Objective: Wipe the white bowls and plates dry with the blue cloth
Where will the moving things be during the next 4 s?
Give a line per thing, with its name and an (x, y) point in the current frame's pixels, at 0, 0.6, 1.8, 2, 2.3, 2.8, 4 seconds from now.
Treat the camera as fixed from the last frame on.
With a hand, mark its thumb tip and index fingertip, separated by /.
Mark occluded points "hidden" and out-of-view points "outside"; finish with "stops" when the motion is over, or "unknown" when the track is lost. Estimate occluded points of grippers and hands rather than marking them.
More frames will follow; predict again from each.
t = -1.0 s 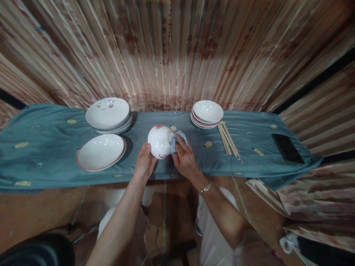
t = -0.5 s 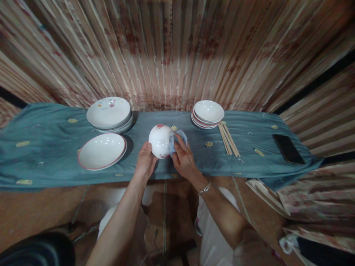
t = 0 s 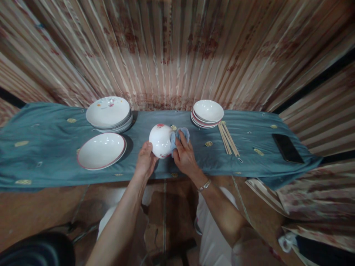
white bowl with red flower pattern: (163, 141) (163, 141) (164, 140) (165, 140) (169, 140) (175, 142) (189, 149)
blue cloth: (180, 137) (180, 139) (180, 141) (180, 144) (184, 144) (186, 151) (204, 165)
left hand: (154, 140)/(152, 144) (154, 140)/(152, 143) (156, 140)/(156, 142) (157, 140)/(157, 142) (161, 141)/(163, 143) (170, 147)/(173, 149) (194, 166)/(198, 164)
right hand: (175, 150)/(173, 136) (176, 151)/(171, 144) (178, 150)/(173, 146) (178, 151)/(173, 145) (182, 150)/(179, 141) (188, 151)/(186, 142) (202, 148)/(200, 149)

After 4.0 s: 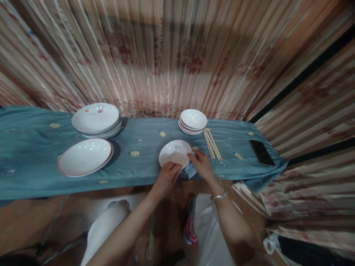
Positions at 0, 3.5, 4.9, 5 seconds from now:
white bowl with red flower pattern: (175, 154) (194, 119) stops
blue cloth: (190, 169) hidden (109, 172) (109, 172)
left hand: (180, 171)/(184, 169) (161, 135)/(160, 131) unknown

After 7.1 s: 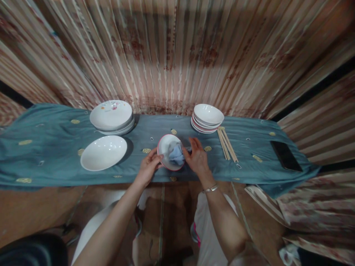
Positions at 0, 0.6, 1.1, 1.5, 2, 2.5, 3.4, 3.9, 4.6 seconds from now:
blue cloth: (176, 154) (176, 151) (181, 147) (172, 155) (158, 154) (154, 153) (156, 144) (167, 138) (172, 142)
white bowl with red rim: (171, 152) (170, 152) (170, 151) (168, 153) (166, 149) (164, 145) stops
left hand: (165, 155)/(162, 149) (165, 153)/(160, 146) (162, 151)/(160, 145) (154, 146)/(157, 147) (151, 146)/(154, 150) (151, 146)/(154, 150) (150, 149)/(151, 145) stops
right hand: (184, 147)/(187, 139) (183, 151)/(180, 145) (178, 158)/(170, 154) (169, 164)/(161, 162) (159, 159)/(150, 156) (158, 153)/(152, 147) (159, 155)/(148, 143) (163, 150)/(157, 141) (170, 148)/(168, 145)

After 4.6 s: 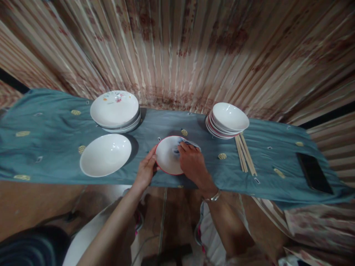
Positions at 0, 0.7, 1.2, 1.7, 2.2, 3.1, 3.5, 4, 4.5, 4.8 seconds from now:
blue cloth: (183, 146) (181, 162) (179, 172) (162, 175) (159, 156) (177, 143) (181, 144) (183, 155) (177, 165) (170, 172)
right hand: (181, 153)/(178, 148) (185, 159)/(183, 162) (180, 164)/(179, 170) (169, 169)/(158, 168) (164, 165)/(152, 154) (177, 150)/(172, 137) (182, 151)/(178, 138) (185, 154)/(184, 155) (185, 157)/(185, 162) (179, 163)/(179, 167)

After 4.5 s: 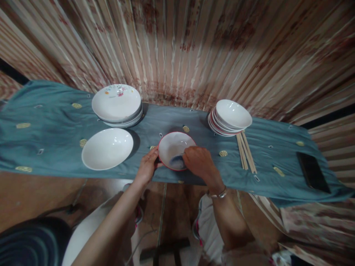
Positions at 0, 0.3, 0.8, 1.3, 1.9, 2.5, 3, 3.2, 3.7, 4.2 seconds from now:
blue cloth: (178, 161) (171, 167) (161, 168) (159, 156) (169, 151) (170, 160) (165, 164) (164, 164) (165, 156) (173, 152)
left hand: (161, 150)/(164, 146) (161, 150)/(164, 146) (156, 147)/(162, 150) stops
right hand: (186, 153)/(186, 158) (181, 159)/(180, 163) (163, 165)/(168, 163) (161, 155)/(159, 150) (171, 153)/(168, 147) (180, 155)/(179, 159) (174, 160)/(171, 162) (173, 159)/(167, 159) (173, 157)/(166, 152) (179, 153)/(176, 148)

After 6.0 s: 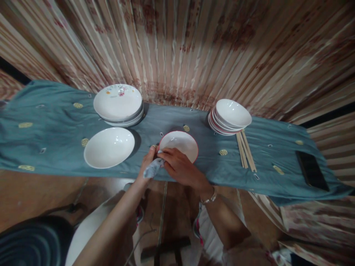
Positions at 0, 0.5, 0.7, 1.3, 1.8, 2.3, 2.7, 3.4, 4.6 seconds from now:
blue cloth: (154, 167) (154, 160) (155, 154) (167, 136) (179, 141) (186, 147) (186, 153) (175, 155) (183, 150)
right hand: (162, 163)/(155, 159) (161, 156)/(153, 152) (162, 151)/(156, 146) (179, 140)/(173, 130) (190, 141)/(187, 133) (198, 147)/(191, 142) (197, 153)/(188, 150) (177, 161)/(177, 164) (187, 153)/(186, 156)

